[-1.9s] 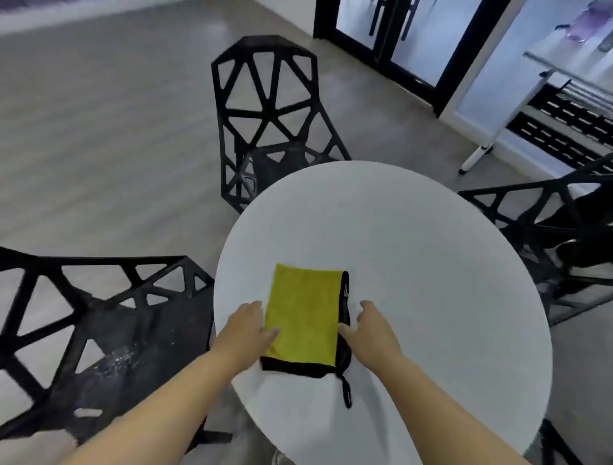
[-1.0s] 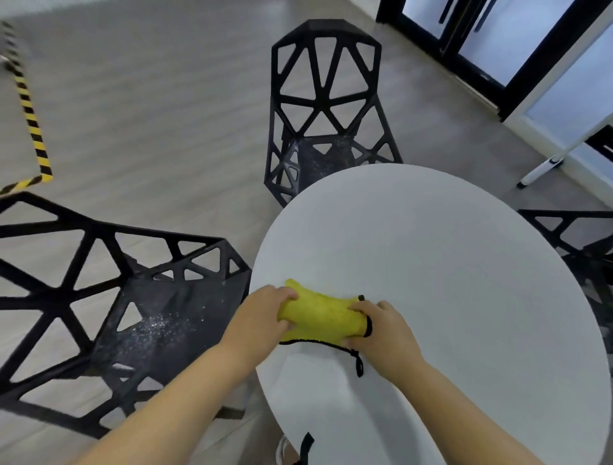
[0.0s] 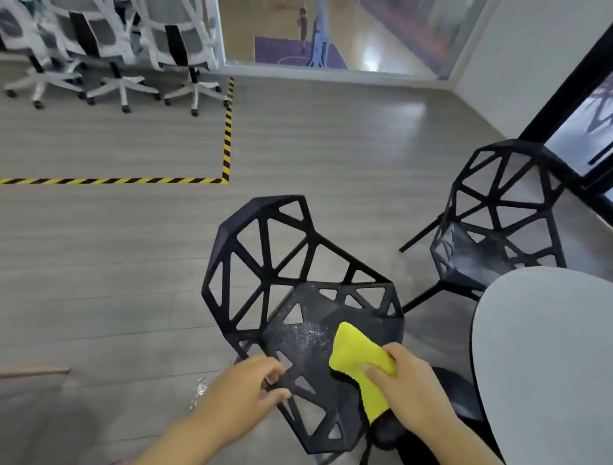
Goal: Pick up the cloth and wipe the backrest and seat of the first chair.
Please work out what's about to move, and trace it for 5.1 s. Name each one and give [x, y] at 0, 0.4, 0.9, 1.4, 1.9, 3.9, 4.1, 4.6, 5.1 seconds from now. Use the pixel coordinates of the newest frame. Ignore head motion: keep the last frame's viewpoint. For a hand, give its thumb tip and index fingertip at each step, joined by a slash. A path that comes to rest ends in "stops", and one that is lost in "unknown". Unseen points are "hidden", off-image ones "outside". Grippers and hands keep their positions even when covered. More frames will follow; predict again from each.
yellow cloth with black trim: [363, 369] [314, 313] [283, 308] [236, 278] [198, 254] [206, 252] [203, 256] [204, 251] [207, 222]
left hand: [294, 389]/[292, 375] [248, 345]/[241, 342] [217, 297]/[218, 293] [209, 302]/[212, 300] [184, 296]/[185, 281] [171, 285]/[173, 281] [172, 284]/[174, 280] [174, 283]/[170, 281] [175, 235]/[179, 246]
right hand: [365, 364]/[377, 364] [314, 306]/[322, 303] [282, 300]/[291, 303] [233, 279]/[241, 276] [205, 260]/[185, 241] [211, 255]/[198, 238] [203, 256]/[195, 238] [204, 252]/[201, 231] [212, 229]/[199, 209]

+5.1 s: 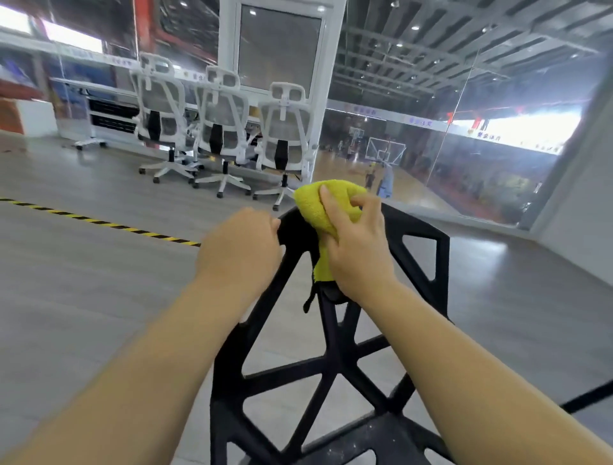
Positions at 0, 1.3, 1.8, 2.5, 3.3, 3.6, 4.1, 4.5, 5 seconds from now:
yellow cloth with black trim: [325, 216] [367, 218] [340, 275] [366, 338] [306, 375] [284, 386] [376, 334] [351, 358] [339, 367]
left hand: [273, 212]/[267, 239] [306, 204]/[300, 213] [299, 213]/[300, 200] [264, 318]/[267, 292] [253, 329]/[254, 319] [254, 329]/[257, 326] [281, 360]/[294, 326] [279, 353]/[292, 336] [287, 357]/[303, 327]
right hand: [328, 232]/[321, 189] [364, 228]/[369, 196] [364, 297]/[337, 267] [377, 382]/[366, 334] [315, 395]/[302, 351] [298, 423]/[283, 371] [392, 347]/[384, 312] [358, 363]/[343, 340] [354, 406]/[335, 361]

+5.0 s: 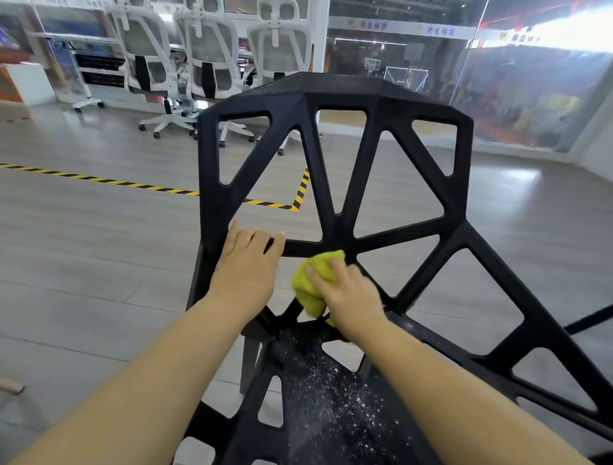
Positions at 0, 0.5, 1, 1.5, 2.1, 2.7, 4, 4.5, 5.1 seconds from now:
yellow cloth with black trim: [315, 282] [377, 303] [434, 223] [427, 232] [377, 121] [453, 210] [209, 296] [198, 413] [213, 415]
left hand: [254, 271]/[269, 240] [282, 256]/[289, 231] [286, 234]/[295, 242] [280, 245]/[298, 246] [296, 238]/[302, 239] [293, 242]/[304, 244] [161, 357]/[191, 324] [148, 375]/[177, 366] [203, 347]/[216, 329]
right hand: [333, 317]/[310, 275] [392, 310]/[382, 273] [446, 222]/[462, 190] [418, 235]/[432, 216] [382, 132]/[376, 96] [457, 210]/[468, 177] [199, 288]/[195, 251] [183, 421]/[185, 362] [207, 420]/[203, 369]

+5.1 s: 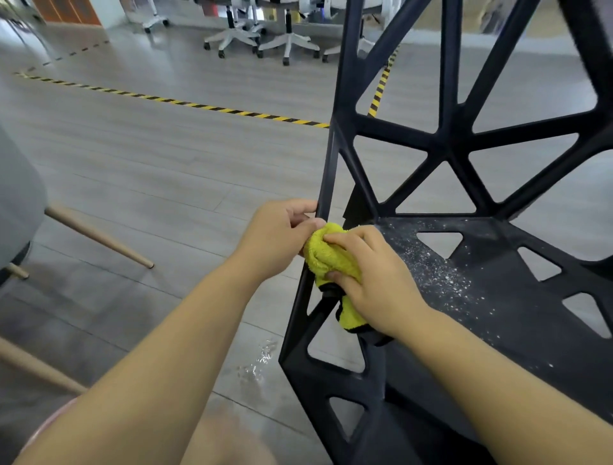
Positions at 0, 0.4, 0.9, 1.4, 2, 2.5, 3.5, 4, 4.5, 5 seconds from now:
yellow cloth with black trim: [332, 267] [325, 281] [341, 281] [371, 241] [384, 217] [371, 172] [372, 277] [381, 271] [316, 317] [318, 339]
left hand: [322, 217]/[333, 203] [335, 188]/[341, 177] [329, 210]/[334, 185] [330, 210]/[336, 189] [344, 161]/[348, 158] [341, 162]/[345, 168] [331, 202]/[334, 188] [325, 218]/[329, 202] [322, 232]/[331, 212] [320, 251]/[326, 248]
right hand: [328, 270]/[324, 232] [335, 299]/[319, 268] [342, 273]/[342, 251] [370, 218]/[375, 194] [382, 188]/[384, 170] [375, 156]/[379, 138] [364, 257]/[354, 254] [365, 259]/[377, 259] [309, 327]/[301, 297] [332, 381]/[314, 341]

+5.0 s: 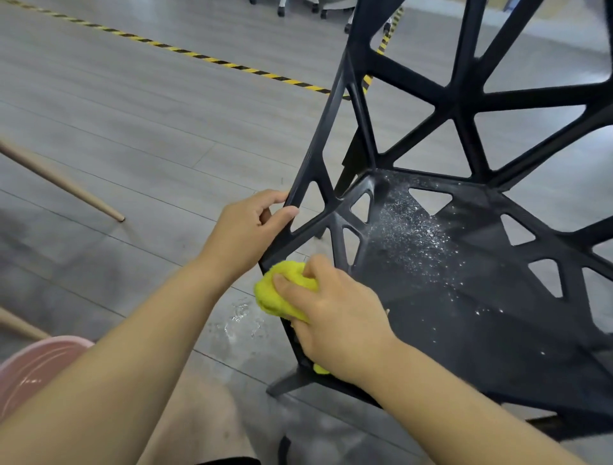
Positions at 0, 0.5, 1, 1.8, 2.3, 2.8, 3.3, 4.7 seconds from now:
yellow cloth with black trim: [285, 292] [342, 287] [340, 236] [376, 171] [419, 191] [399, 193] [389, 195] [494, 213]
left hand: [295, 204]/[301, 202] [289, 202]/[299, 201] [292, 188]/[280, 204] [331, 202]/[328, 203] [318, 222]/[325, 212] [318, 218]/[325, 213] [320, 220]/[328, 215] [361, 191]/[368, 168]
right hand: [296, 333]/[282, 294] [340, 272]/[335, 251] [348, 221]/[349, 216] [373, 169]/[381, 156] [423, 185]/[428, 182] [408, 173]/[402, 169] [389, 176]/[382, 168] [499, 204]/[502, 199]

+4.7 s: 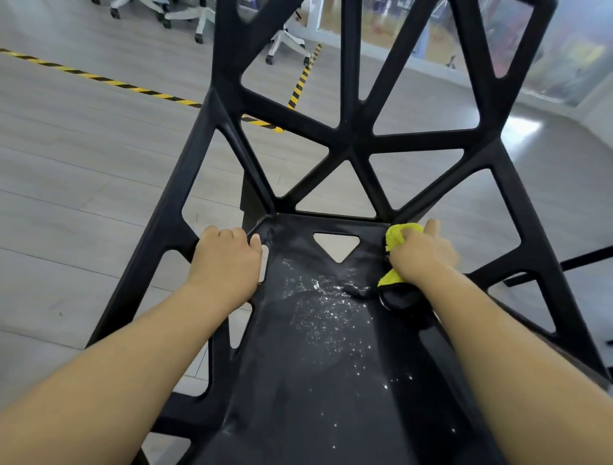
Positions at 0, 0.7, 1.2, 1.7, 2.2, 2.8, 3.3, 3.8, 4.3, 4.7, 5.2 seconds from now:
yellow cloth with black trim: [399, 257] [305, 304] [286, 297] [288, 261] [288, 267] [275, 277] [277, 310] [260, 359] [238, 394] [194, 344] [418, 377]
left hand: [252, 249]/[261, 220] [230, 278]/[229, 267] [226, 273]/[230, 247] [227, 256]/[227, 246] [231, 260]/[229, 254] [145, 304]/[133, 257] [160, 268]/[162, 222] [178, 244]/[181, 199] [174, 243]/[175, 194] [160, 263]/[162, 211] [248, 357]/[240, 340]
right hand: [402, 249]/[406, 241] [293, 294]/[291, 269] [280, 297]/[270, 275] [284, 258]/[285, 239] [279, 262]/[286, 245] [264, 272]/[272, 254] [265, 304]/[270, 279] [241, 351]/[248, 319] [226, 410]/[238, 373] [172, 378]/[196, 339] [409, 358]/[421, 343]

